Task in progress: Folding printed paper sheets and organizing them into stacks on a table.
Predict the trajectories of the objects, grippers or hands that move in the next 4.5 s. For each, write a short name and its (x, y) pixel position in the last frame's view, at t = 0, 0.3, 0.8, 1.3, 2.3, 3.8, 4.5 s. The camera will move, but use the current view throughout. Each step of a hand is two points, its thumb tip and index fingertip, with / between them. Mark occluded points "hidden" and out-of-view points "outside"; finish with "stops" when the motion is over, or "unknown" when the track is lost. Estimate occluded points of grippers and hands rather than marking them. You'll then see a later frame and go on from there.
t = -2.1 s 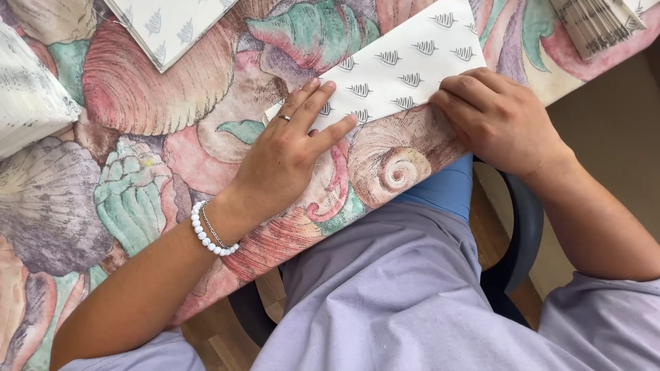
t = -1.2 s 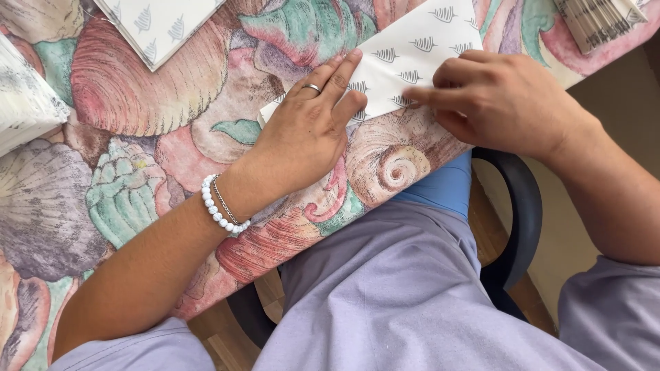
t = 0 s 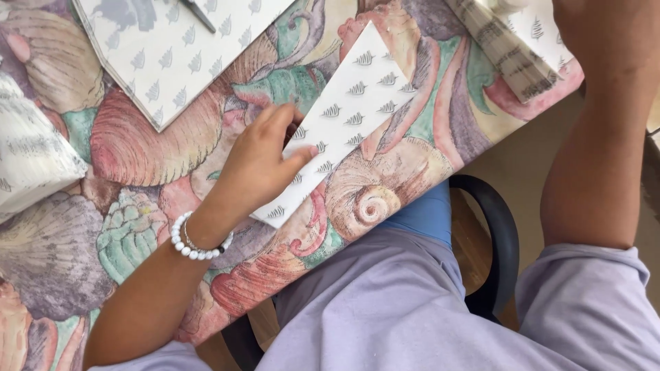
folded fern-print paper wrapper: (338, 124) (386, 98) (386, 98) (386, 98) (333, 149) outside outside
small white-capped bottle: (508, 4) (508, 4) (508, 4) (526, 3) (450, 61) (434, 66) (434, 66)
left hand: (315, 154)/(301, 127) (356, 92)/(359, 48) (451, 19)/outside (464, 30)/outside (314, 158)/(295, 129) (206, 114)/(190, 84) (196, 112)/(157, 93)

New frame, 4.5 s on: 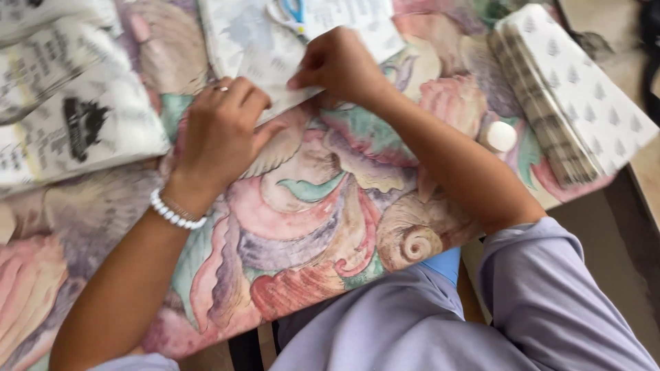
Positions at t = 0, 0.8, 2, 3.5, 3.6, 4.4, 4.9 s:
fern-print paper sheet with logo: (289, 52) (276, 66) (275, 101) (324, 124) (331, 121) (381, 117) (383, 125)
small white-capped bottle: (498, 136) (498, 136) (498, 136) (587, 75) (586, 76) (579, 85) (579, 85)
left hand: (285, 123)/(262, 100) (273, 110)/(247, 80) (196, 55)/(209, 61) (266, 110)/(267, 91) (278, 111)/(276, 87) (315, 132)/(310, 113) (310, 141)/(300, 140)
right hand: (288, 85)/(306, 81) (293, 70)/(281, 38) (283, 84)/(274, 55) (555, 72)/(589, 48) (552, 73)/(604, 35) (455, 144)/(516, 93) (464, 150)/(516, 110)

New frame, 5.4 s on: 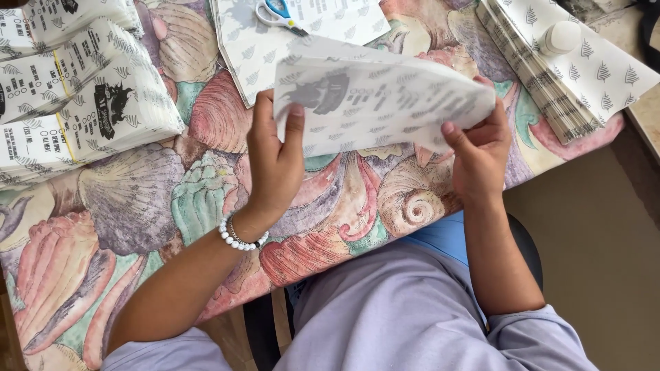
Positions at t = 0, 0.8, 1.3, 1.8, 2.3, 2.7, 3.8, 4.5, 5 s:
fern-print paper sheet with logo: (376, 103) (385, 92) (386, 97) (384, 94) (377, 100) (377, 161) (372, 169) stops
left hand: (295, 107)/(299, 99) (298, 104)/(304, 98) (300, 102)/(308, 92) (302, 105)/(312, 98) (302, 110)/(307, 99) (301, 178)/(294, 187) (297, 116)/(307, 116) (299, 119)/(292, 135) (294, 125)/(297, 128)
right hand: (446, 120)/(478, 82) (443, 120)/(461, 101) (437, 123)/(451, 109) (433, 126)/(451, 104) (424, 72)/(435, 58) (429, 99)/(432, 103) (380, 114)/(351, 108) (374, 120)/(332, 114) (366, 122)/(330, 113)

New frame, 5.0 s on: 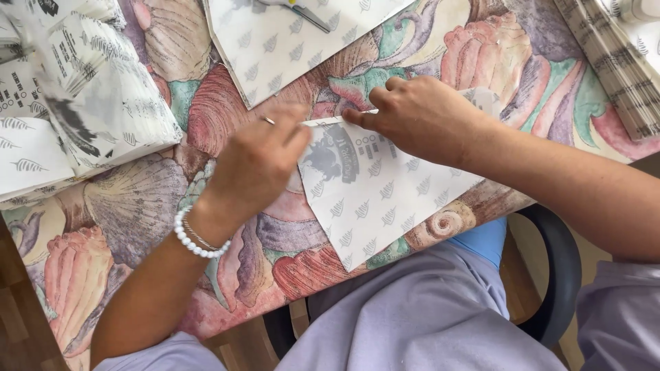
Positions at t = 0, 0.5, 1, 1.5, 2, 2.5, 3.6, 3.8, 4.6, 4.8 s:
fern-print paper sheet with logo: (387, 180) (401, 169) (397, 171) (395, 170) (392, 169) (395, 173) (400, 165) (399, 165) (405, 165) (394, 171)
left hand: (300, 131)/(305, 134) (320, 144)/(337, 114) (312, 144)/(348, 106) (325, 147)/(351, 113) (329, 146)/(364, 109) (340, 146)/(373, 104) (349, 126)/(383, 94) (363, 134)/(391, 96) (357, 130)/(390, 105) (359, 132)/(376, 112)
right hand: (386, 118)/(343, 107) (430, 87)/(393, 96) (462, 106)/(402, 100) (449, 118)/(398, 104) (446, 116)/(393, 101) (442, 112)/(411, 98) (478, 98)/(453, 97) (473, 104)/(457, 100) (461, 93)/(460, 93) (421, 121)/(414, 112)

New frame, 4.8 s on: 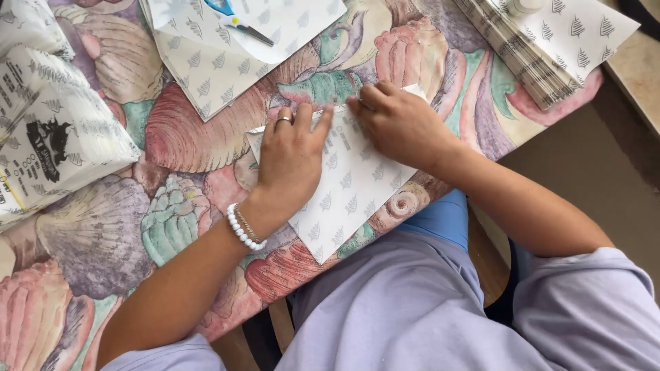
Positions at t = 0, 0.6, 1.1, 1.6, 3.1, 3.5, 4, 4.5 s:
fern-print paper sheet with logo: (351, 165) (344, 166) (347, 165) (385, 118) (358, 132) (364, 125) (385, 130) (375, 128)
left hand: (313, 133)/(325, 114) (314, 145)/(316, 114) (349, 126)/(331, 104) (361, 87)/(349, 84) (281, 137)/(284, 125) (279, 145)/(286, 135) (305, 182)/(305, 179) (303, 181)/(303, 178)
right hand: (366, 117)/(360, 110) (375, 120)/(351, 108) (415, 101)/(403, 94) (445, 77)/(458, 54) (349, 81)/(337, 61) (334, 201)/(323, 188) (343, 205)/(329, 191) (342, 176)/(331, 171)

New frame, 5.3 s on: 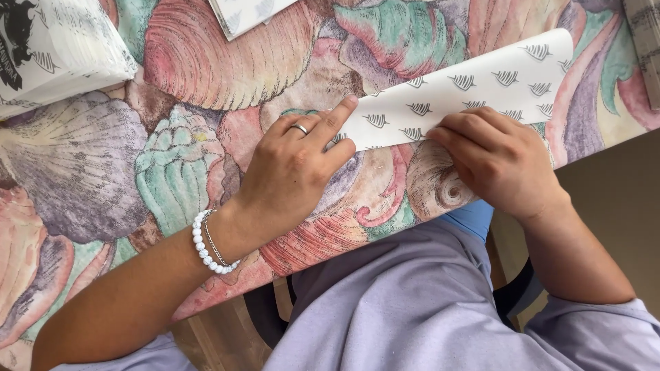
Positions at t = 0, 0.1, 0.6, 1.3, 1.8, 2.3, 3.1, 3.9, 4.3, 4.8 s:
fern-print paper sheet with logo: (454, 98) (450, 96) (454, 100) (422, 106) (442, 100) (457, 97) (428, 101) (417, 111) (444, 117) (514, 92)
left hand: (336, 141)/(341, 149) (331, 143)/(339, 151) (335, 142)/(353, 134) (326, 147)/(347, 141) (320, 149)/(380, 141) (357, 145)/(379, 143) (362, 147)/(381, 134) (374, 105)/(386, 76) (397, 103)/(368, 118) (416, 87)/(412, 81)
right hand: (449, 134)/(427, 131) (449, 134)/(433, 131) (466, 134)/(456, 130) (443, 91)/(416, 77) (482, 110)/(476, 102) (498, 128)/(487, 124) (438, 104)/(431, 68) (411, 86)/(406, 50) (452, 82)/(457, 83) outside

